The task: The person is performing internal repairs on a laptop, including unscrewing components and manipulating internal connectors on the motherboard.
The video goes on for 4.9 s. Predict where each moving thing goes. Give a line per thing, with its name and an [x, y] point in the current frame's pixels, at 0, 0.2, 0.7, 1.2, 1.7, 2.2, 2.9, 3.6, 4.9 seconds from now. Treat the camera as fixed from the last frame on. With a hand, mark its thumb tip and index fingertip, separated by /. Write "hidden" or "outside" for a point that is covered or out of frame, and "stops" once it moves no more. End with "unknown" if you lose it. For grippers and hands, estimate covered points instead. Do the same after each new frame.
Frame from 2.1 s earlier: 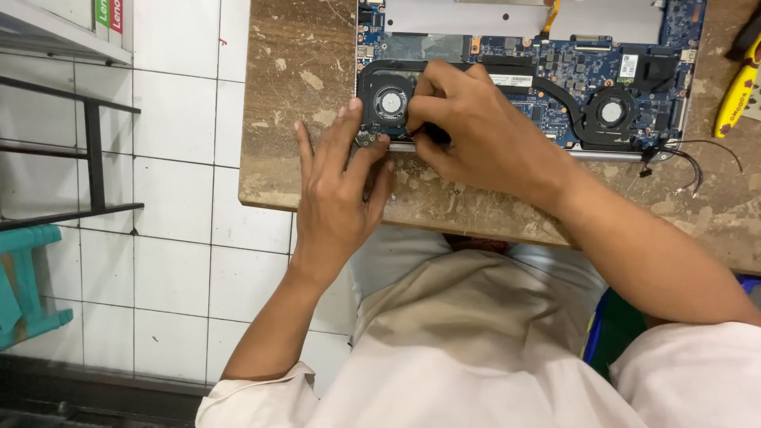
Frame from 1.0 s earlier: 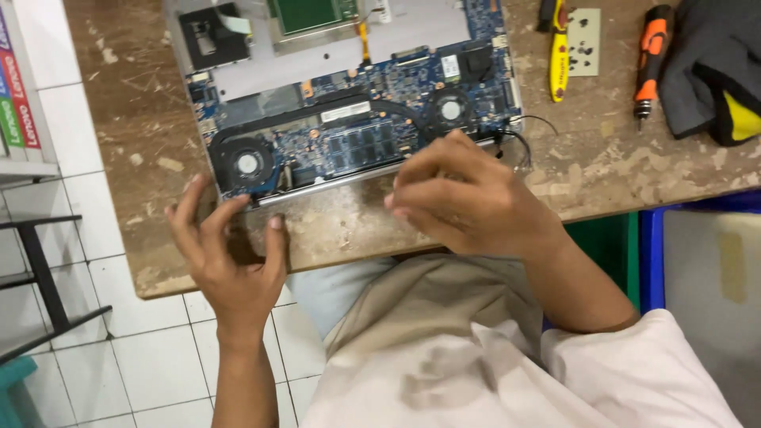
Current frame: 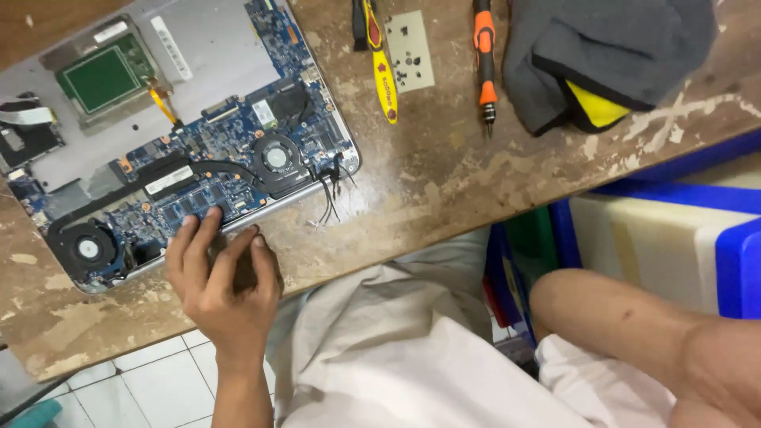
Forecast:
orange and black screwdriver: [485, 59] [485, 59] [487, 41] [502, 13] [509, 1] [493, 0] [313, 62] [56, 234] outside
left hand: [247, 235]/[250, 229] [243, 236]/[245, 228] [261, 232]/[257, 220] [260, 231]/[256, 220] [261, 230]/[254, 220] [260, 230]/[253, 221] [194, 258]/[191, 249] [79, 306]/[65, 299] [89, 300]/[65, 301]

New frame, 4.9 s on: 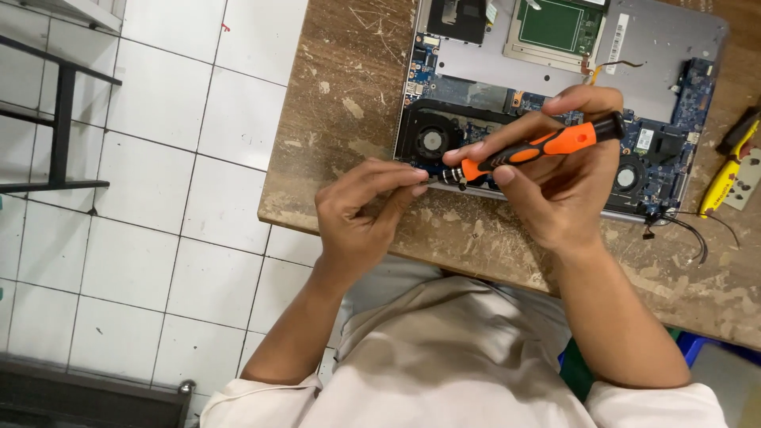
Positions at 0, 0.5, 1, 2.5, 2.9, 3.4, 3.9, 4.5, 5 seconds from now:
orange and black screwdriver: [533, 150] [538, 153] [538, 149] [594, 90] [534, 73] [462, 73] [450, 72] [423, 95] [424, 96]
opened laptop with exposed motherboard: [564, 97] [564, 97] [564, 97] [564, 97] [568, 108] [561, 119] [558, 109] stops
left hand: [423, 188]/[422, 179] [424, 182]/[426, 172] [424, 181]/[426, 171] [436, 190]/[425, 163] [433, 215]/[428, 194] [444, 208]/[424, 155] [450, 188]/[416, 127] stops
right hand: [499, 167]/[548, 116] [499, 170]/[554, 128] [495, 162]/[554, 121] [539, 94]/[697, 43] [482, 100]/[608, 26] [433, 105]/[495, 31] [429, 101]/[476, 35] [431, 114]/[430, 74] [413, 119]/[433, 69]

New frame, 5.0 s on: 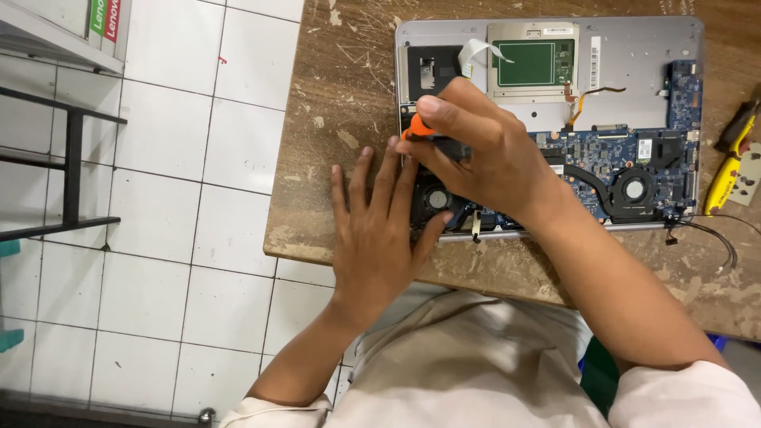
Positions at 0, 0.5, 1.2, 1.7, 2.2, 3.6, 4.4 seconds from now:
orange and black screwdriver: [417, 126] [408, 124] [432, 104] [414, 117] [434, 105] [418, 112] [418, 112]
right hand: [409, 146]/[423, 104] [410, 139]/[411, 103] [422, 132]/[450, 80] [420, 136]/[421, 104] [402, 136]/[435, 87] [408, 138]/[421, 91] [398, 135]/[416, 89]

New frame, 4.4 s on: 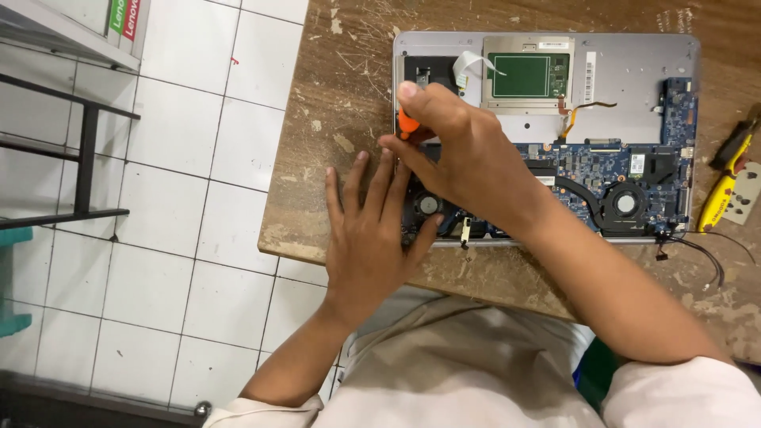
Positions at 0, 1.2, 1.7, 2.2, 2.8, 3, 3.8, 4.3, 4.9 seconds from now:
orange and black screwdriver: [408, 120] [505, 139] [498, 193] [495, 181] [494, 197] [499, 189] [531, 125] [521, 107] [545, 80]
black cable with silver connector: [465, 232] [465, 232] [465, 232] [465, 232] [434, 216] [428, 214] hidden hidden [459, 207]
left hand: [439, 214]/[402, 164] [424, 238]/[428, 206] [449, 244]/[441, 231] [479, 238]/[452, 205] [429, 224]/[420, 230] [422, 216]/[438, 187] [464, 212]/[436, 235] [455, 208]/[438, 240] [451, 211]/[433, 242]
right hand: [390, 142]/[403, 99] [494, 159]/[524, 108] [503, 207]/[490, 196] [498, 195]/[498, 189] [505, 200]/[491, 189] [495, 196]/[496, 183] [553, 143]/[550, 114] [541, 119]/[536, 96] [467, 199]/[460, 188]

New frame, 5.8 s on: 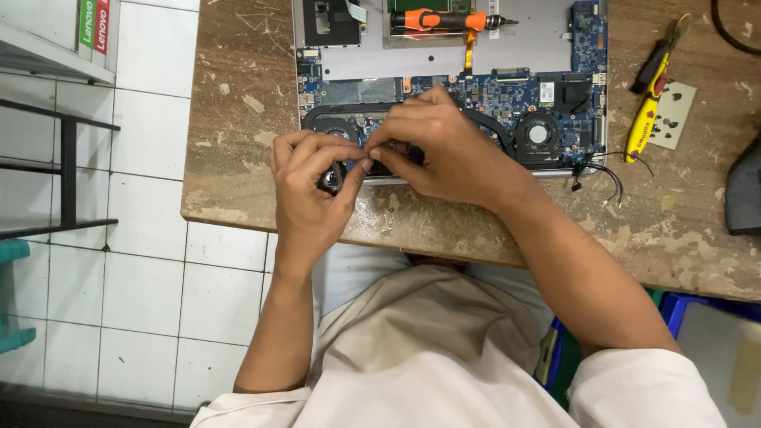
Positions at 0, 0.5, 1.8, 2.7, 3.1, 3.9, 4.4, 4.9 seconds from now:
black tweezers: [649, 68] [649, 68] hidden [639, 65] [609, 101] [412, 128] [402, 144] [402, 146]
right hand: [371, 158]/[370, 156] [370, 155]/[375, 157] [669, 52]/[671, 57] [621, 80]/[636, 79] [606, 113]/[604, 120] [403, 128]/[404, 111] [386, 150]/[387, 146] [386, 151]/[384, 146]

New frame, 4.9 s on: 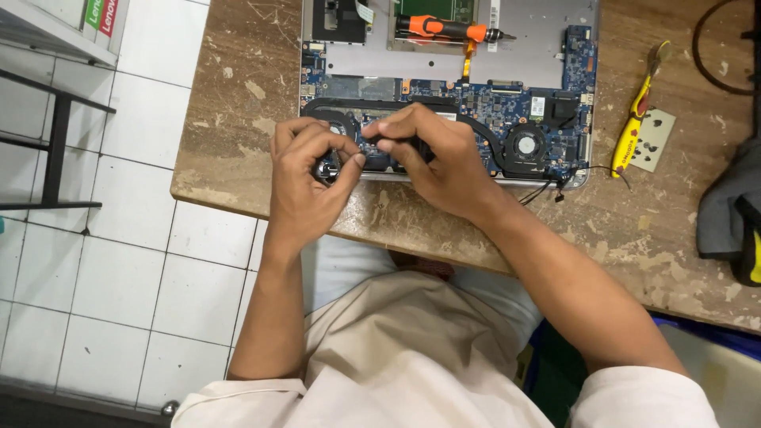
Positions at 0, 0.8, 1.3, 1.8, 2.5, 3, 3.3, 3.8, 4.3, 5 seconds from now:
right hand: [377, 144]/[376, 139] [383, 133]/[380, 122] [385, 135]/[389, 123] [386, 140]/[387, 129] [380, 143]/[384, 133] [383, 138]/[384, 128] [382, 141]/[383, 130] [383, 135]/[387, 127] [384, 142]/[390, 132] [376, 149]/[377, 140]

